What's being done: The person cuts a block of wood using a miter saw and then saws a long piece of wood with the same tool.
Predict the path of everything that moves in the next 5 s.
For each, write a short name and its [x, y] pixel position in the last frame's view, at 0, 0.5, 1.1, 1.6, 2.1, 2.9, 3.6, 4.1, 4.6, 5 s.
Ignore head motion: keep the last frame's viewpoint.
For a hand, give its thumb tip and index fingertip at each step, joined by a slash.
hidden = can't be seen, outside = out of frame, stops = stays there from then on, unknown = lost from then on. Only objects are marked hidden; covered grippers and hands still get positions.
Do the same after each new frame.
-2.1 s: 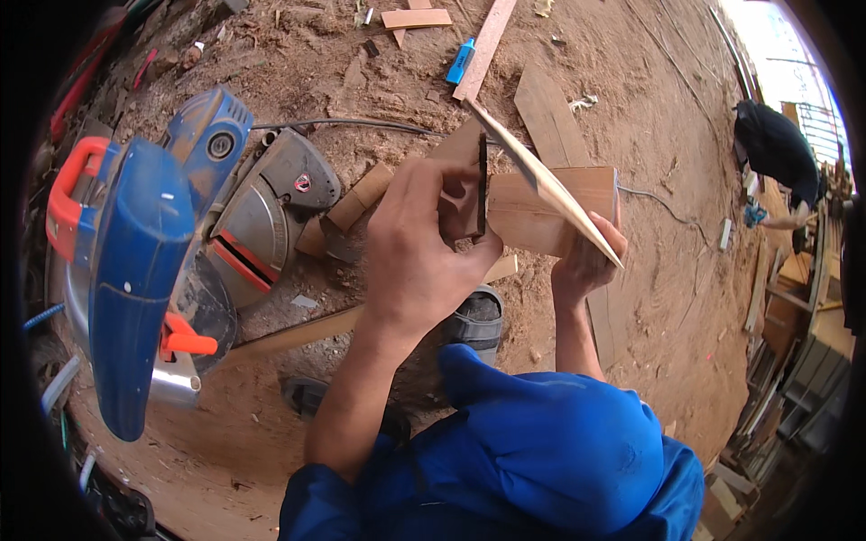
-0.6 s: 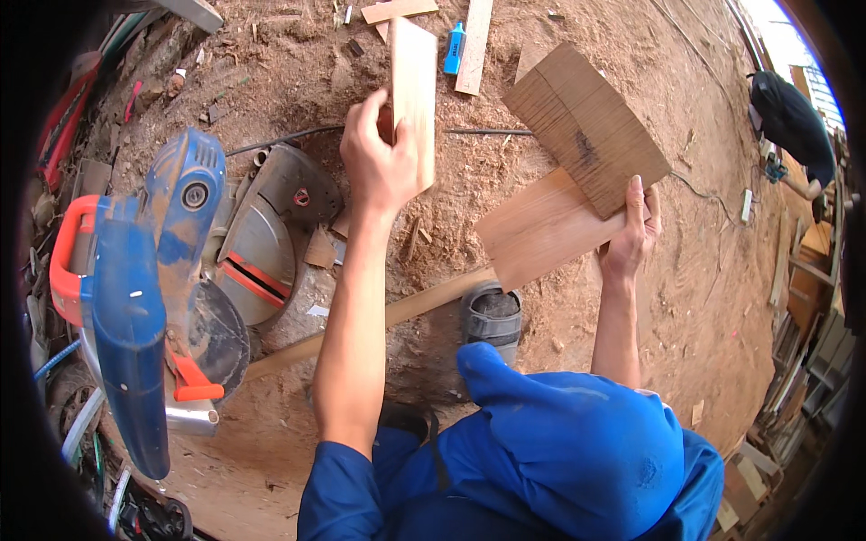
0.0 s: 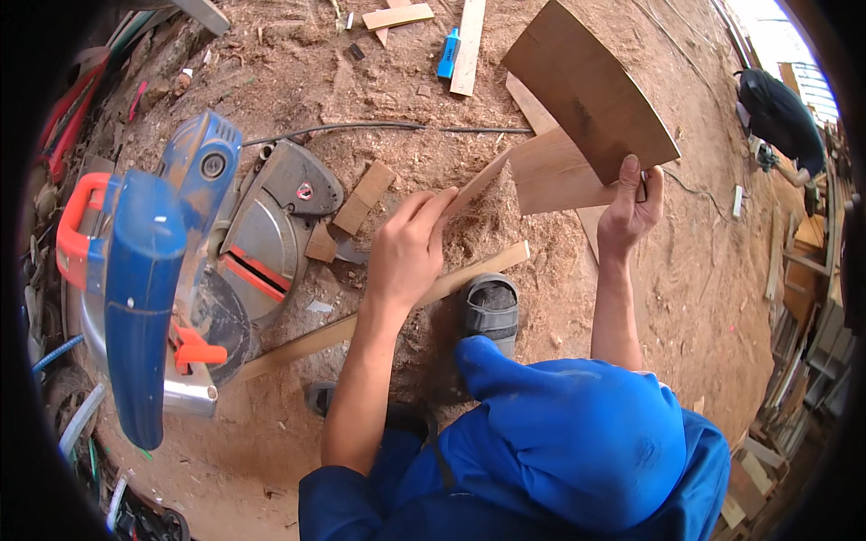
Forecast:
wide wooden board with dark streak: [589, 92] [571, 109] [528, 165] [527, 169] [528, 166] [505, 157] [517, 144] [518, 151] [500, 156] [496, 168]
small wooden board: [475, 187] [450, 212] [420, 171] [422, 206] [419, 215] [415, 206] [421, 209] [398, 190] [419, 207] [421, 207]
small wooden board: [562, 176] [557, 179] [561, 188] [565, 171] [567, 171] [561, 190] [571, 204] [565, 211] [561, 221] [564, 219]
left hand: [443, 218]/[449, 186] [423, 246]/[401, 195] [454, 145]/[438, 100] [423, 148]/[426, 118] [422, 148]/[426, 119] [400, 144]/[403, 125] [423, 149]/[425, 125] [431, 148]/[430, 131] [404, 154]/[405, 140] [397, 165]/[395, 150]
right hand: [629, 161]/[624, 156] [613, 184]/[614, 171] [592, 217]/[591, 191] [584, 211]/[596, 189] [588, 199]/[597, 186] [583, 184]/[590, 156] [592, 160]/[607, 147] [581, 165]/[592, 152] [570, 185]/[581, 163] [582, 213]/[584, 175]

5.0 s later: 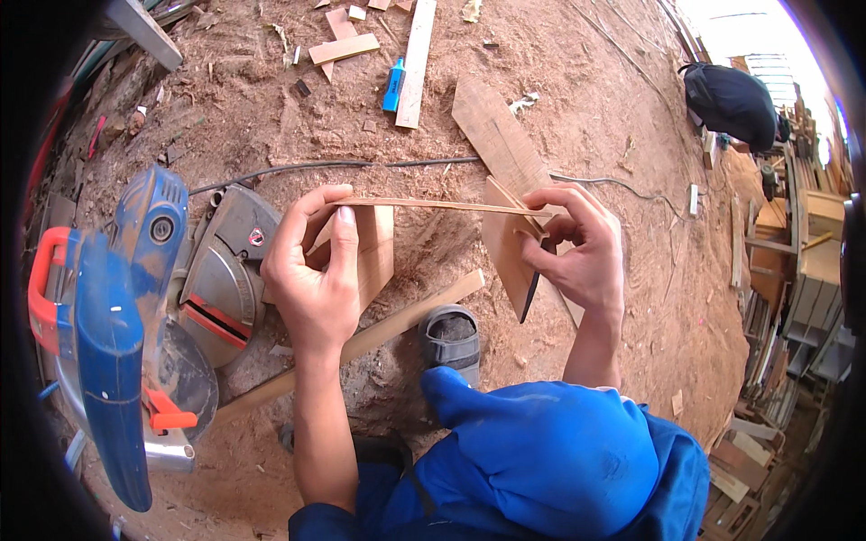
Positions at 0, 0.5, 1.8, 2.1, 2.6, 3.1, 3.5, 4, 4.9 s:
wide wooden board with dark streak: [440, 206] [422, 202] [389, 188] [400, 205] [430, 170] [450, 152] [461, 152] [469, 158] [461, 153]
small wooden board: [368, 252] [359, 257] [360, 259] [376, 260] [401, 249] [408, 268] [406, 279] [411, 276] [399, 244]
small wooden board: [513, 249] [513, 247] [501, 223] [491, 234] [483, 222] [491, 220] [495, 233] stops
left hand: [341, 211]/[339, 195] [316, 221]/[316, 201] [306, 237]/[307, 219] [332, 246]/[330, 227] [373, 215]/[376, 190] [394, 213]/[342, 173] [411, 206]/[355, 139] [408, 203]/[372, 144] [376, 188]/[356, 157]
right hand: [531, 241]/[531, 203] [510, 253]/[535, 232] [533, 178]/[541, 149] [497, 199]/[478, 162] [496, 169]/[498, 158] [523, 162]/[535, 152] [536, 177]/[559, 172] [544, 201]/[571, 184] [507, 235]/[533, 235]

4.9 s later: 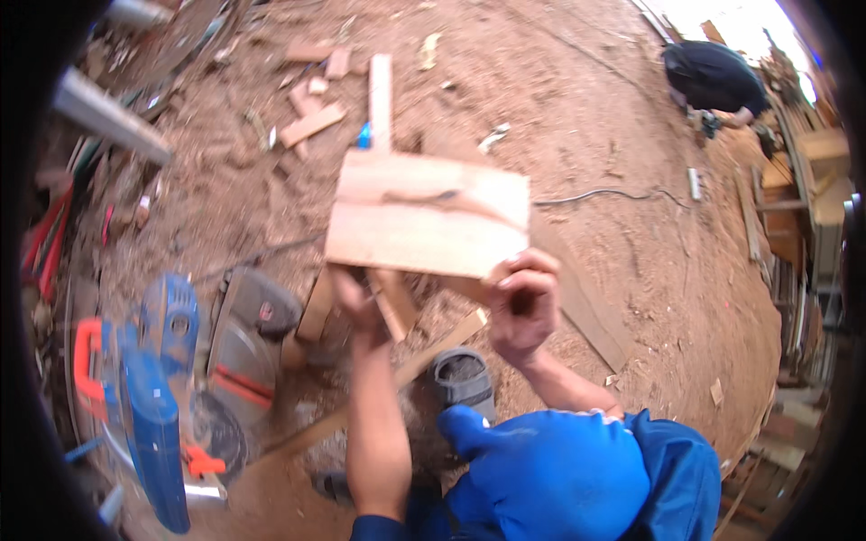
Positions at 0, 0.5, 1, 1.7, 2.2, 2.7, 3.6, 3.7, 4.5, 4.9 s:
wide wooden board with dark streak: [430, 214] [438, 220] [425, 245] [432, 264] [415, 275] [435, 283] [436, 295] [438, 296] [420, 298] [432, 303]
small wooden board: [392, 303] [375, 291] [380, 309] [399, 329] [401, 338] [406, 348] hidden hidden hidden hidden
small wooden board: [470, 288] [498, 295] hidden hidden hidden hidden hidden hidden hidden hidden
left hand: [362, 257]/[342, 229] [287, 219]/[354, 198] [306, 217]/[352, 203] [328, 250]/[329, 252] [326, 272]/[324, 291] [346, 280]/[341, 296] [351, 278]/[348, 288] [350, 277]/[347, 288] [342, 276]/[344, 283] [349, 285]/[337, 245]
right hand: [483, 284]/[506, 281] [494, 291]/[526, 297] [505, 300]/[530, 305] [510, 285]/[533, 252] [499, 265]/[518, 252] [507, 238]/[515, 233] [501, 254]/[509, 249] [500, 255]/[510, 250] [460, 281]/[485, 203] [463, 278]/[480, 235]

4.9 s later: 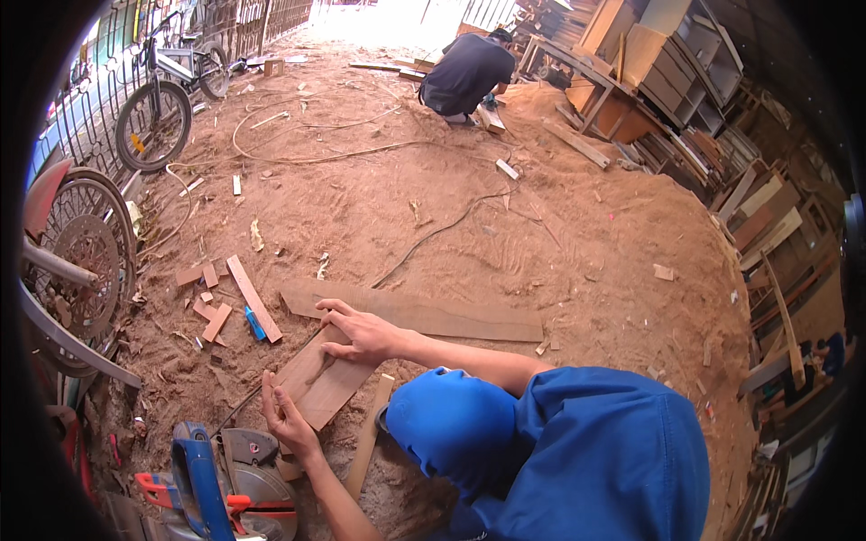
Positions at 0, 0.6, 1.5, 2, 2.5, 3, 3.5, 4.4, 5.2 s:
wide wooden board with dark streak: [325, 376] [333, 368] [339, 359] [350, 351] stops
left hand: [276, 390]/[260, 375] [361, 423]/[276, 373] [353, 401]/[288, 374] [358, 404]/[298, 359] [352, 403]/[301, 360] [351, 413]/[298, 361] [353, 410]/[298, 361] [353, 408]/[304, 360] [351, 409]/[298, 366]
right hand: [327, 351]/[326, 325] [332, 346]/[334, 320] [341, 337]/[340, 319] [351, 330]/[351, 312] [352, 329]/[350, 312] [351, 332]/[348, 313] [351, 333]/[348, 313] [354, 297]/[350, 300] [358, 297]/[352, 299]

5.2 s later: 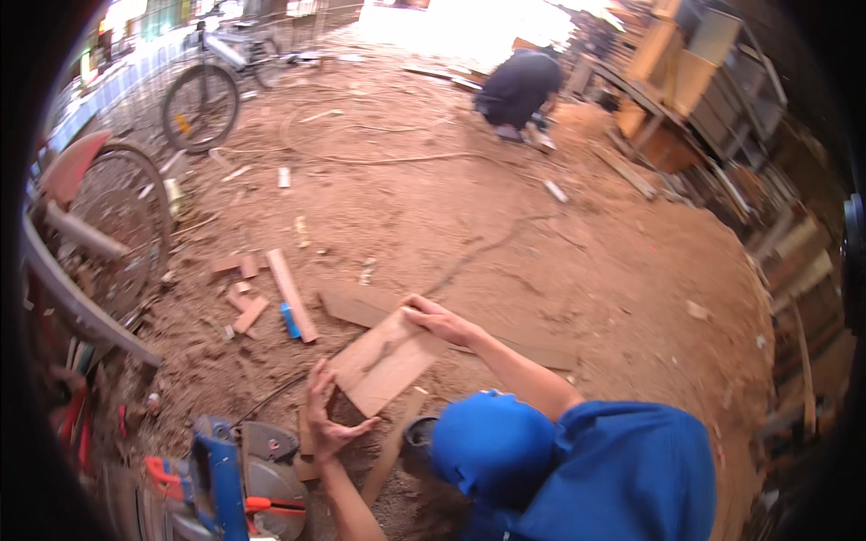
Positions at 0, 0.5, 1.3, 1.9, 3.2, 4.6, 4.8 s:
wide wooden board with dark streak: [387, 360] [377, 352] [363, 364] stops
left hand: [383, 422]/[335, 372] [371, 414]/[326, 362] [354, 428]/[297, 364] [358, 430]/[294, 365] [366, 425]/[304, 356] [356, 429]/[294, 362] unknown
right hand: [405, 310]/[398, 310] [399, 299]/[395, 298] [379, 301]/[378, 300] [384, 316]/[385, 320] [405, 307]/[391, 303] [409, 315]/[397, 299] [414, 357]/[390, 290]

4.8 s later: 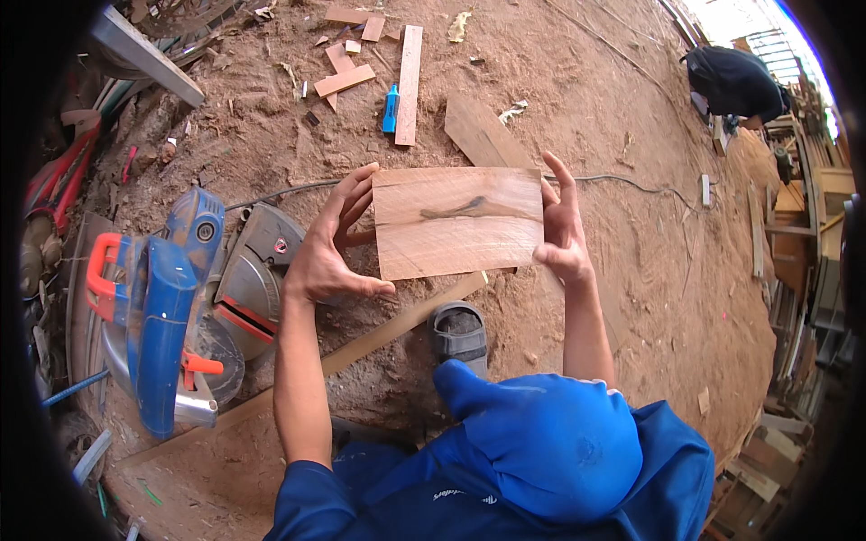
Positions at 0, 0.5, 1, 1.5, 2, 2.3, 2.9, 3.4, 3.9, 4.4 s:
wide wooden board with dark streak: [459, 222] [460, 218] [461, 216] [461, 218] [469, 211] [480, 202] [484, 196] [471, 202] [473, 204] [466, 208]
small wooden board: hidden hidden [376, 224] [375, 228] [391, 230] [405, 218] [419, 217] [406, 209] [402, 215] [392, 218]
right hand: [532, 259]/[545, 153] [512, 274]/[531, 164] [519, 269]/[534, 163] [523, 272]/[529, 162] [508, 245]/[544, 159] [519, 245]/[554, 155] [514, 248]/[557, 153] [507, 260]/[549, 154] stops

